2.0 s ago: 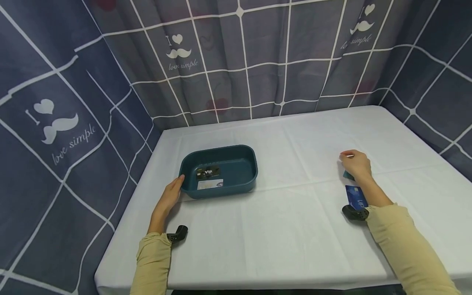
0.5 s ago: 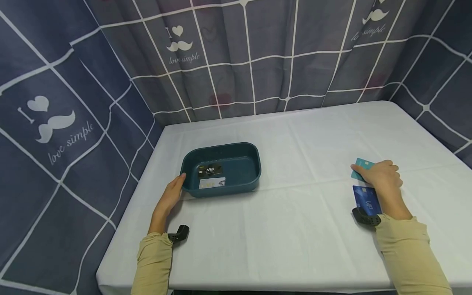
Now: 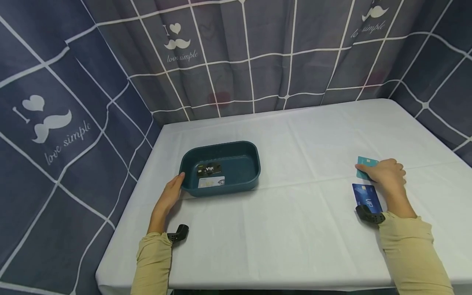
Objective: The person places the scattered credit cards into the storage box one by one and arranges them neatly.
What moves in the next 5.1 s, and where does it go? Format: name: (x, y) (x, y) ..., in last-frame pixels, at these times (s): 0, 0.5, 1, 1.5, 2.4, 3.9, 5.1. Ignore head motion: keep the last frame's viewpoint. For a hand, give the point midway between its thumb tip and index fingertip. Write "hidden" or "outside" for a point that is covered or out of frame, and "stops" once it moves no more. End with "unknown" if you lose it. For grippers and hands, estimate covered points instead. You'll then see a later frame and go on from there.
teal VIP card: (367, 168) (361, 165) (362, 163) (361, 161) (366, 155) (341, 147) (314, 135)
right hand: (379, 165) (368, 164) (368, 163) (365, 159) (375, 151) (351, 143) (322, 130)

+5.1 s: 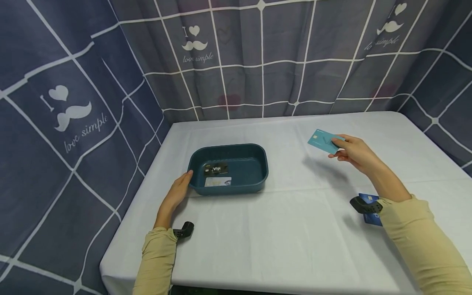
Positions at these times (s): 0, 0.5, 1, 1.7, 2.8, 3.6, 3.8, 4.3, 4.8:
teal VIP card: (326, 142) (314, 141) (308, 142) (300, 142) (288, 142) (281, 143) (278, 145) (272, 147) (267, 149)
right hand: (333, 137) (322, 136) (315, 136) (306, 136) (293, 138) (284, 139) (282, 139) (276, 142) (270, 144)

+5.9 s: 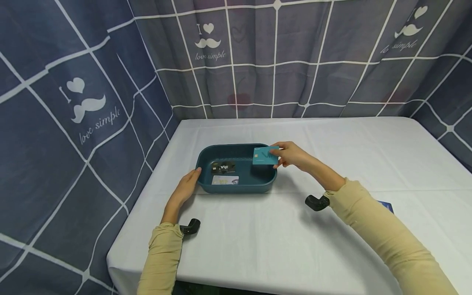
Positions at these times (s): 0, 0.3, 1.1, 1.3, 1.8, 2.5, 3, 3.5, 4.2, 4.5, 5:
teal VIP card: (266, 156) (264, 157) (261, 160) (260, 160) (258, 160) (258, 162) (257, 166) (256, 164) (251, 164) stops
right hand: (268, 150) (267, 151) (261, 154) (260, 154) (258, 156) (258, 155) (257, 160) stops

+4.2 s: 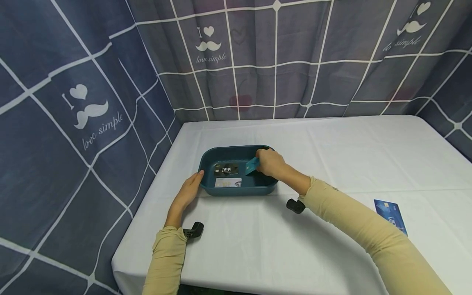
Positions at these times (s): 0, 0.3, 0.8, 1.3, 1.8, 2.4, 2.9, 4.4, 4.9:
right hand: (256, 164) (256, 163) (257, 162) (258, 161) (254, 167) (246, 177) unknown

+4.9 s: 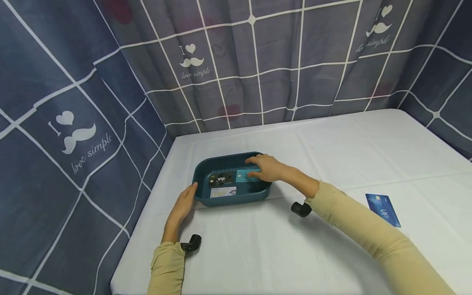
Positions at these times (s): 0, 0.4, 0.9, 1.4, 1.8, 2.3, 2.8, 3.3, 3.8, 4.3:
right hand: (245, 169) (249, 168) (254, 163) (261, 159) (271, 159) (290, 154) (296, 153) (322, 145) (334, 144) (342, 145)

